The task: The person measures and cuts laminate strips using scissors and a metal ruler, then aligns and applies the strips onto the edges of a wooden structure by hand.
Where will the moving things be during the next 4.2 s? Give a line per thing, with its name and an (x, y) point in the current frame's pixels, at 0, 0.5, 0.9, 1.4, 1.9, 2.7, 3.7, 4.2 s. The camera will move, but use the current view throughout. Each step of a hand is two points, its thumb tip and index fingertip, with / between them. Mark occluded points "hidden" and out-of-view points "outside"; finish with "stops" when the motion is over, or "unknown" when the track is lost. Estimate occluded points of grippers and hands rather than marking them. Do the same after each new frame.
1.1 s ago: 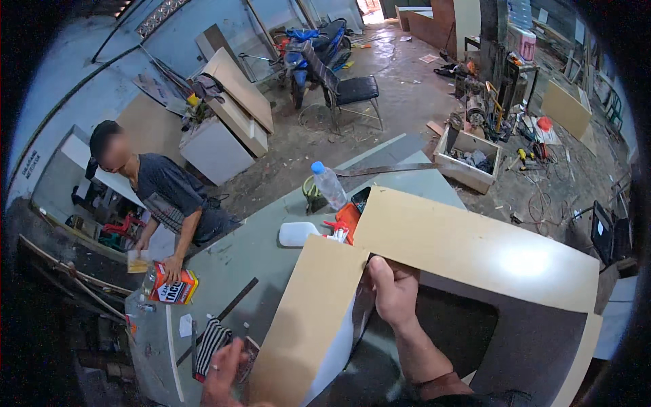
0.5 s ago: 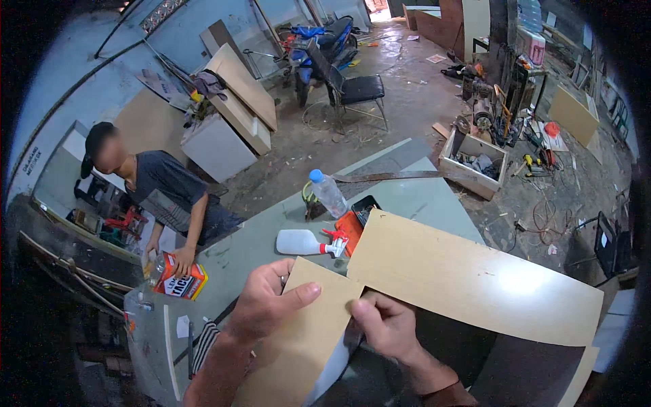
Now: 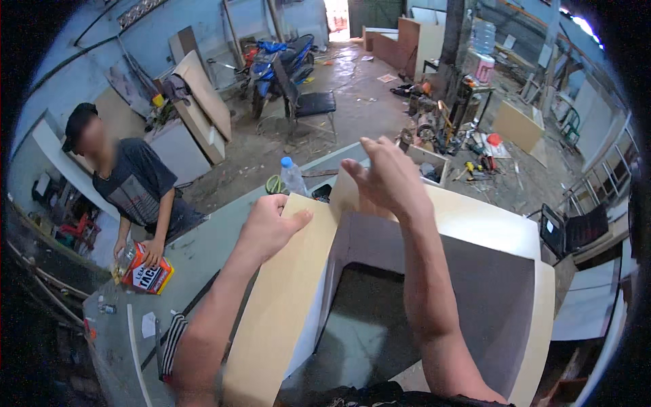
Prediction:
light wood-grain laminate strip: (282, 295) (281, 300) (277, 303) (271, 311) (271, 311) (260, 307) (257, 315) (261, 302)
left hand: (310, 215)/(303, 212) (311, 211)/(302, 210) (308, 211)/(296, 209) (306, 210)/(291, 202) (306, 209)/(292, 201) (304, 203)/(289, 194) outside/(271, 362) outside
right hand: (350, 161)/(368, 152) (334, 184)/(361, 187) (326, 195)/(360, 188) (319, 207)/(357, 186) (327, 203)/(353, 179) (326, 205)/(350, 169) (324, 207)/(338, 173) (271, 287)/(279, 263)

